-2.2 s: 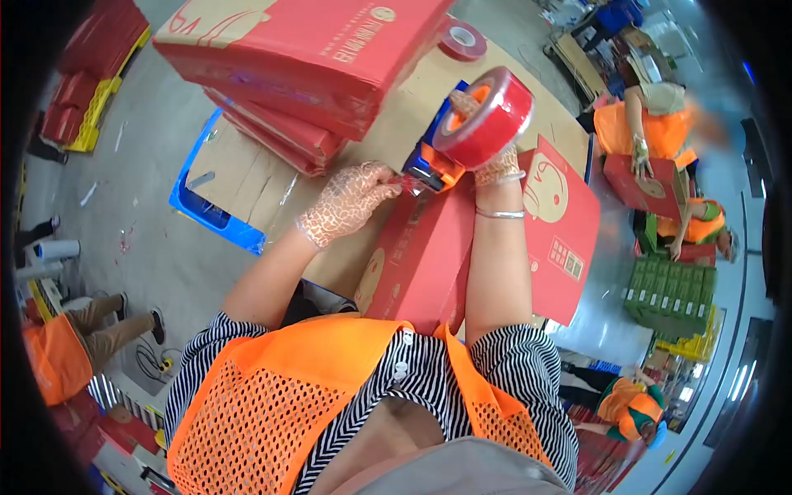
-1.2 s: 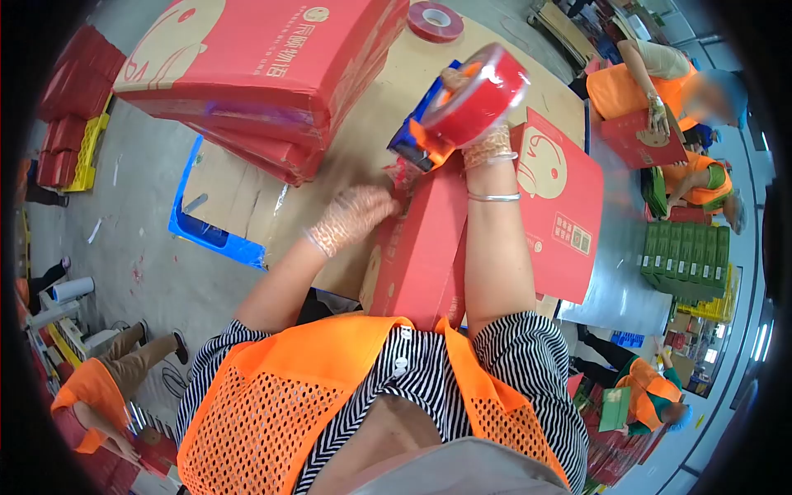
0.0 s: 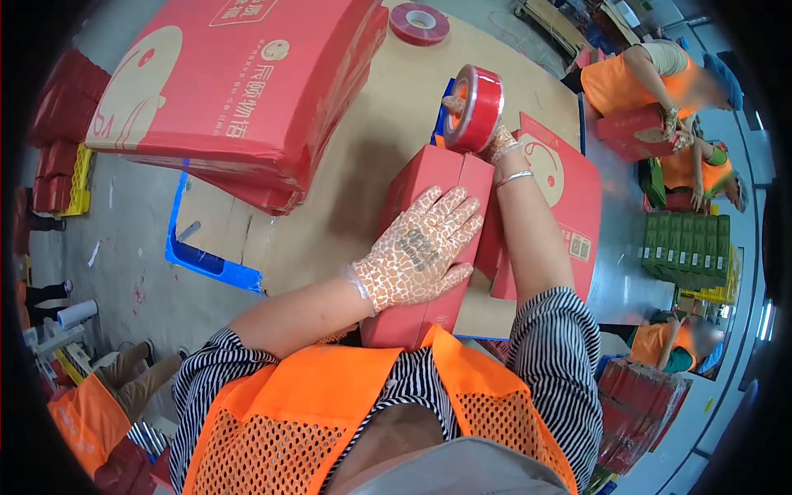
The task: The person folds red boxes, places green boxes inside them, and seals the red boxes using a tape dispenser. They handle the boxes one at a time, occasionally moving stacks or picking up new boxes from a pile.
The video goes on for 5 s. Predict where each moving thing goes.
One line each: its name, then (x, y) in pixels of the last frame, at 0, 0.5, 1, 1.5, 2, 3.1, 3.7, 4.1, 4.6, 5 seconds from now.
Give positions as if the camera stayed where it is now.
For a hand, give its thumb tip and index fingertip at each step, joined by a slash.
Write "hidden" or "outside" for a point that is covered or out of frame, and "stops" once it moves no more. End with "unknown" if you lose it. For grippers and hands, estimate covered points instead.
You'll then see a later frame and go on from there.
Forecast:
blue and orange tape dispenser with red tape: (468, 111) (489, 109) (492, 200) (449, 330) (451, 342) (401, 413) (512, 245) (501, 179) (465, 408) (479, 365)
red printed cardboard box: (427, 241) (425, 243) (420, 245) (422, 246) (425, 265) (436, 242) (437, 227) (439, 212) (453, 211) (457, 200)
left hand: (466, 267)/(478, 218) (462, 270)/(474, 220) (423, 350)/(444, 313) (411, 379)/(433, 349) (468, 239)/(492, 204) (448, 133)/(462, 138) (438, 102)/(457, 86) (444, 95)/(460, 97) (427, 94)/(445, 101) (405, 144)/(412, 154)
right hand: (443, 107)/(448, 94) (462, 90)/(477, 82) (466, 169)/(474, 158) (449, 300)/(455, 272) (477, 335)/(469, 294) (400, 420)/(412, 428) (483, 204)/(508, 186) (479, 152)/(495, 133) (456, 372)/(476, 369) (492, 318)/(494, 307)

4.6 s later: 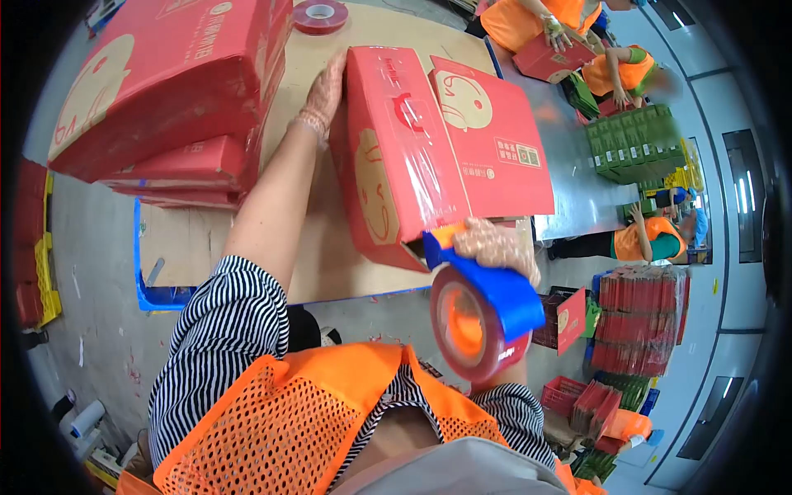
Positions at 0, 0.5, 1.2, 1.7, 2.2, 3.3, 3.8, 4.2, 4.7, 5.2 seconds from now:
blue and orange tape dispenser with red tape: (483, 309) (475, 252) (399, 44) (407, 130) (410, 235) (374, 409) (437, 356) (446, 165) (453, 403) (422, 408)
red printed cardboard box: (396, 155) (398, 156) (344, 209) (356, 237) (357, 248) (377, 220) (389, 204) (378, 238) (388, 224) (385, 252)
left hand: (341, 50)/(359, 57) (334, 116)/(343, 127) (387, 238)/(380, 187) (380, 235)/(380, 189) (365, 348)/(385, 318) (389, 166)/(374, 112) (330, 135)/(350, 148) (375, 114)/(392, 94) (400, 125)/(420, 135) (442, 227)/(443, 189)
right hand: (456, 275)/(474, 262) (466, 203)/(463, 192) (373, 33)/(380, 23) (436, 87)/(387, 81) (379, 205)/(395, 176) (357, 401)/(379, 399) (445, 298)/(469, 276) (411, 141)/(422, 116) (460, 361)/(454, 340) (410, 401)/(406, 389)

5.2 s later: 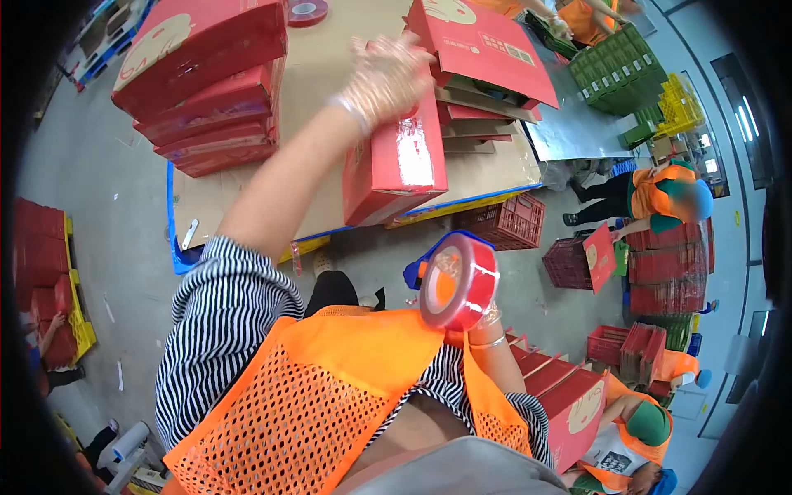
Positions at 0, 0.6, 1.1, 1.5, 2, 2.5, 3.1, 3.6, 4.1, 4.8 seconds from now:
blue and orange tape dispenser with red tape: (454, 280) (440, 235) (409, 226) (414, 236) outside outside (593, 165) (602, 157) (594, 102) (602, 118)
red printed cardboard box: (394, 146) (389, 138) (337, 138) (333, 150) (198, 21) (178, 2) outside stops
red printed cardboard box: (483, 52) (483, 52) (483, 52) (483, 52) (483, 52) (483, 52) (492, 57) (517, 49) (519, 40) (537, 70)
left hand: (423, 85)/(419, 66) (432, 99)/(407, 53) (359, 94)/(314, 54) (343, 166)/(288, 85) (91, 81)/(96, 74) (190, 78)/(182, 67) (435, 88)/(435, 93) (470, 60)/(467, 67) outside (488, 41)/(475, 56)
right hand: (440, 271)/(434, 263) (445, 249)/(431, 230) (452, 264)/(436, 246) (467, 243)/(446, 223) outside outside (596, 152)/(583, 147) (602, 146)/(594, 142) (589, 88)/(577, 80) (602, 109)/(594, 98)

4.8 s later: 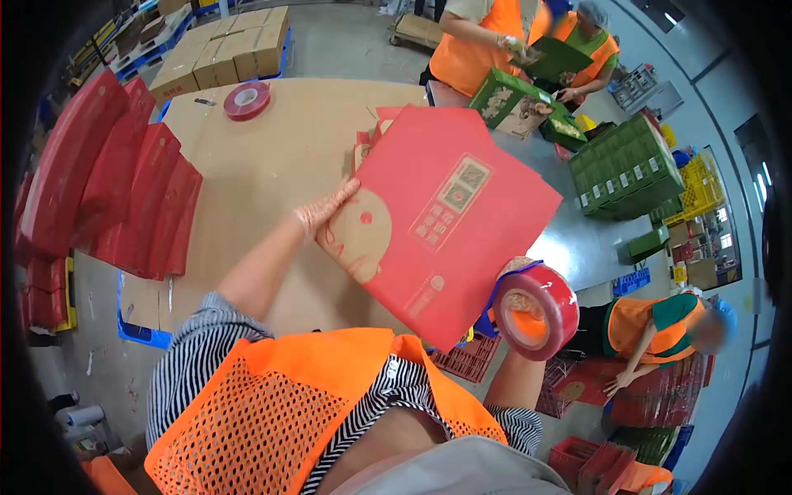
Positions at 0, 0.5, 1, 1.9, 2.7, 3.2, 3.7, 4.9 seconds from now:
blue and orange tape dispenser with red tape: (530, 309) (270, 245) (396, 265) (371, 262) (283, 111) (247, 136) (259, 129) (254, 132)
red printed cardboard box: (439, 223) (316, 283) (322, 265) (316, 290) (305, 265) (303, 275) stops
left hand: (360, 183)/(364, 194) (279, 274)/(286, 275) (305, 176)/(306, 156) (320, 195)/(315, 174) (282, 245)/(283, 233) (207, 201)/(195, 182) (232, 169)/(223, 157) (223, 176)/(223, 184)
right hand: (537, 292)/(530, 271) (259, 235)/(259, 230) (343, 297)/(353, 243) (346, 256)/(347, 226) (283, 93)/(278, 95) (230, 129)/(239, 122) (247, 120)/(260, 106) (242, 118)/(254, 108)

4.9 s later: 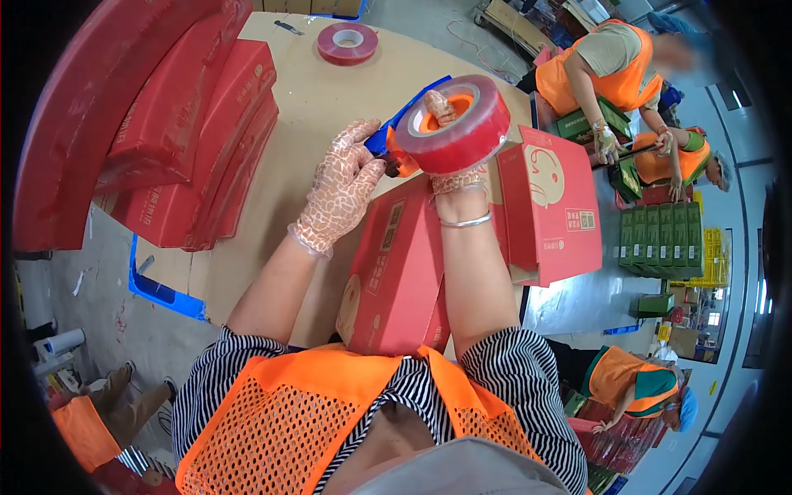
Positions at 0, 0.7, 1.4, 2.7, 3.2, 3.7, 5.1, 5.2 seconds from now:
blue and orange tape dispenser with red tape: (443, 126) (453, 124) (515, 125) (504, 131) (504, 202) (474, 257) (402, 429) (398, 413)
red printed cardboard box: (396, 272) (396, 272) (404, 267) (410, 262) (409, 260) (419, 232) (416, 248) (417, 250)
left hand: (374, 163)/(370, 173) (330, 202)/(326, 212) (469, 250)/(492, 214) (451, 244)/(468, 207) (383, 372)/(419, 319) (406, 358)/(430, 309) (455, 289)/(467, 239) (456, 290)/(469, 240)
right hand: (437, 102)/(446, 92) (441, 104)/(445, 96) (512, 96)/(522, 94) (489, 111)/(488, 108) (527, 178)/(497, 153) (490, 221)/(487, 208) (382, 411)/(405, 407) (377, 402)/(400, 399)

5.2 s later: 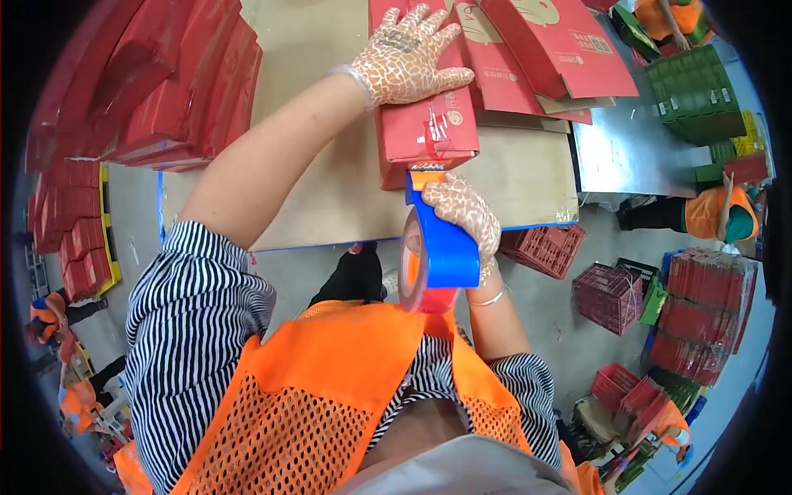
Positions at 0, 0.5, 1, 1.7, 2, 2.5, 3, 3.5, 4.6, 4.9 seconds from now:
blue and orange tape dispenser with red tape: (437, 247) (467, 186) (400, 161) (340, 223) (349, 196) outside (481, 33) (541, 2) hidden hidden
red printed cardboard box: (423, 89) (434, 78) (407, 94) (364, 104) (410, 82) (376, 28) (417, 80) (429, 80) hidden hidden
left hand: (461, 76)/(451, 25) outside (361, 25)/(366, 31) (355, 18)/(365, 19) (364, 26)/(375, 27) (362, 37)/(364, 43) outside (410, 4)/outside unknown
right hand: (407, 241)/(431, 215) (451, 170)/(471, 137) (386, 141)/(393, 99) (335, 231)/(331, 210) (357, 209)/(349, 188) outside (497, 3)/outside outside unknown

